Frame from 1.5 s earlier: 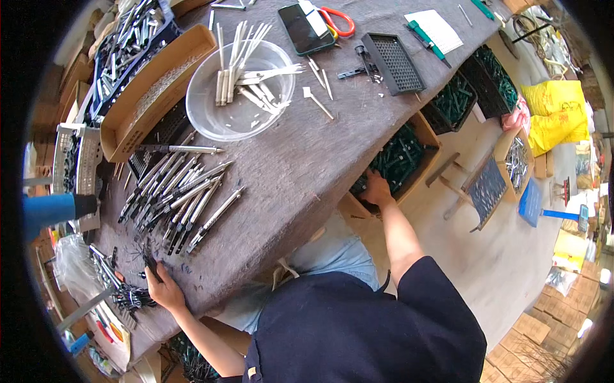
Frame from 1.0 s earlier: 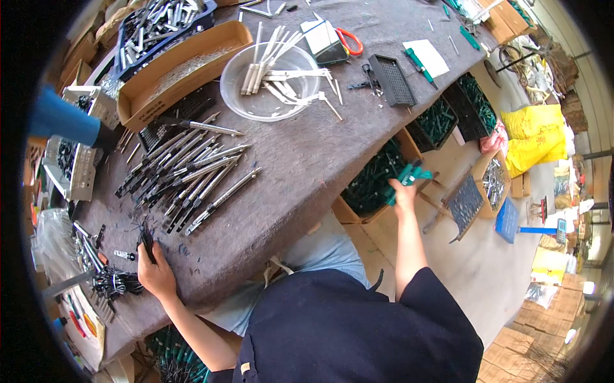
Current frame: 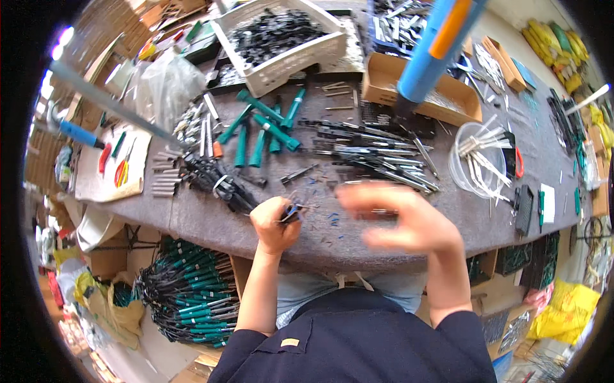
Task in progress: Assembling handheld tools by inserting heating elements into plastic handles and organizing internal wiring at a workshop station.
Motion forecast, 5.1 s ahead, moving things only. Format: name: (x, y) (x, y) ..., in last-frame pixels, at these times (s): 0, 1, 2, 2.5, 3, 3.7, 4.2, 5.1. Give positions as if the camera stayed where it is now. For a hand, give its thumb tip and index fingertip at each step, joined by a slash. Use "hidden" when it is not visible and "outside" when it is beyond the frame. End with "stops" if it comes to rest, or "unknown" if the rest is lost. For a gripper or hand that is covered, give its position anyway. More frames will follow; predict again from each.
bundle of black power cords: (226, 187) (212, 174) (214, 182) (223, 188) stops
bunch of green plastic handles: hidden hidden (471, 276) (510, 285) (258, 97) (230, 118) stops
green plastic handle: hidden hidden hidden hidden hidden (289, 85) (394, 228) (378, 212)
left hand: (300, 210)/(290, 210) (270, 184)/(260, 186) (280, 189)/(268, 193) (314, 207)/(302, 203) (310, 211)/(296, 209) (316, 181)/(306, 177) (317, 209)/(315, 198) (308, 206)/(306, 210)
right hand: (365, 242)/(348, 201) (435, 241)/(449, 251) (472, 272)/(473, 271) (512, 285)/(520, 259) (270, 127)/(269, 87) (319, 114)/(320, 111) (352, 240)/(352, 230) (331, 216)/(326, 193)

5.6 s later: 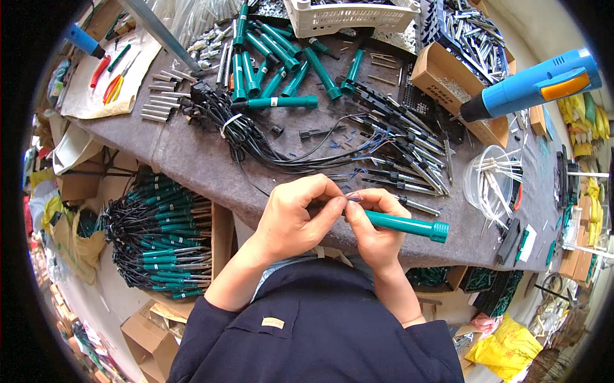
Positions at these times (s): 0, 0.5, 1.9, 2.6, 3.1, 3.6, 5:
green plastic handle: (403, 225) (404, 245) (401, 215) (404, 212) (398, 208) (401, 204) (316, 182)
left hand: (340, 200)/(336, 198) (341, 207)/(342, 202) (339, 222)/(338, 222) (336, 220)/(332, 219) (323, 204)/(314, 204) (307, 215)/(314, 204) (282, 188)/(289, 169)
right hand: (347, 203)/(351, 195) (350, 213)/(358, 206) (347, 221)/(347, 214) (364, 213)/(361, 206) (354, 221)/(359, 203) (359, 213)/(360, 194) (354, 191)/(361, 166)

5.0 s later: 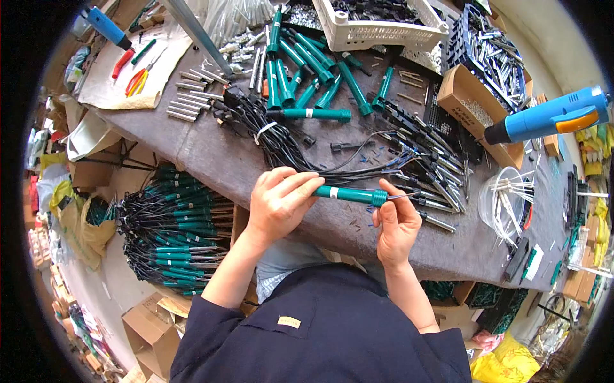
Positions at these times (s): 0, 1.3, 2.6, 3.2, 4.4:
green plastic handle: (345, 194) (294, 179) stops
green plastic handle: (314, 114) (421, 217) (444, 211) (429, 195) (394, 204)
left hand: (310, 198)/(320, 180) (376, 138)/(370, 133) (391, 211)/(390, 203) (371, 204)/(373, 198) (337, 211)/(357, 182)
right hand: (380, 206)/(388, 182) (420, 214)/(410, 203) (452, 210)/(446, 200) (442, 195)/(445, 184) (386, 207)/(383, 194)

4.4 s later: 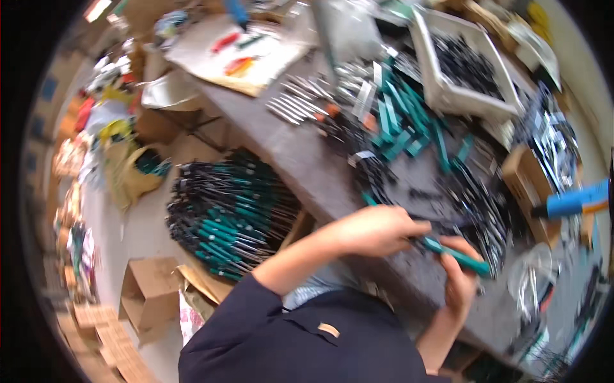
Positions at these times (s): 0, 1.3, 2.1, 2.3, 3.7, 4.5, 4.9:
green plastic handle: (453, 255) (431, 215) (405, 220) (412, 219) (424, 198) stops
green plastic handle: (462, 153) (462, 153) (462, 153) (462, 153) (491, 134) (494, 225) (486, 277)
left hand: (403, 248)/(428, 229) (408, 216)/(411, 199) (386, 209)/(397, 200) (391, 208)/(398, 200) (453, 238)/(451, 228) (450, 218)/(454, 219) (447, 237)/(448, 237)
right hand: (444, 256)/(445, 245) (483, 237)/(484, 229) (474, 246)/(472, 240) (471, 252)/(469, 246) (483, 154)/(487, 151) (486, 242)/(504, 238) (497, 285)/(497, 280)

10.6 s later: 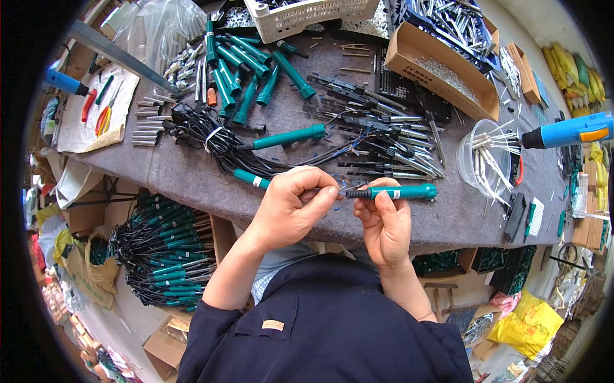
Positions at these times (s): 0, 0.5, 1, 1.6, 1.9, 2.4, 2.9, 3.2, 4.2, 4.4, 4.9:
green plastic handle: (400, 192) (402, 193) (416, 193) (406, 199) (398, 184) (386, 189) (317, 181) (325, 175) (280, 150) (282, 155) (282, 155)
left hand: (334, 192)/(332, 192) (338, 199)/(335, 198) (338, 195)/(333, 190) (333, 190)/(331, 186) (325, 198)/(325, 192) (305, 194)/(318, 174) (276, 183)/(289, 141) (283, 184)/(295, 153) (257, 162)/(254, 142) (320, 206)/(323, 187) (325, 203)/(328, 196)
right hand: (380, 193)/(375, 184) (344, 209)/(350, 198) (390, 191)/(384, 181) (366, 195)/(373, 179) (355, 195)/(361, 180) (340, 193)/(344, 177) (283, 183)/(284, 166) (298, 194)/(323, 144) (387, 168)/(399, 150) (354, 215)/(357, 192) (340, 202)/(343, 193)

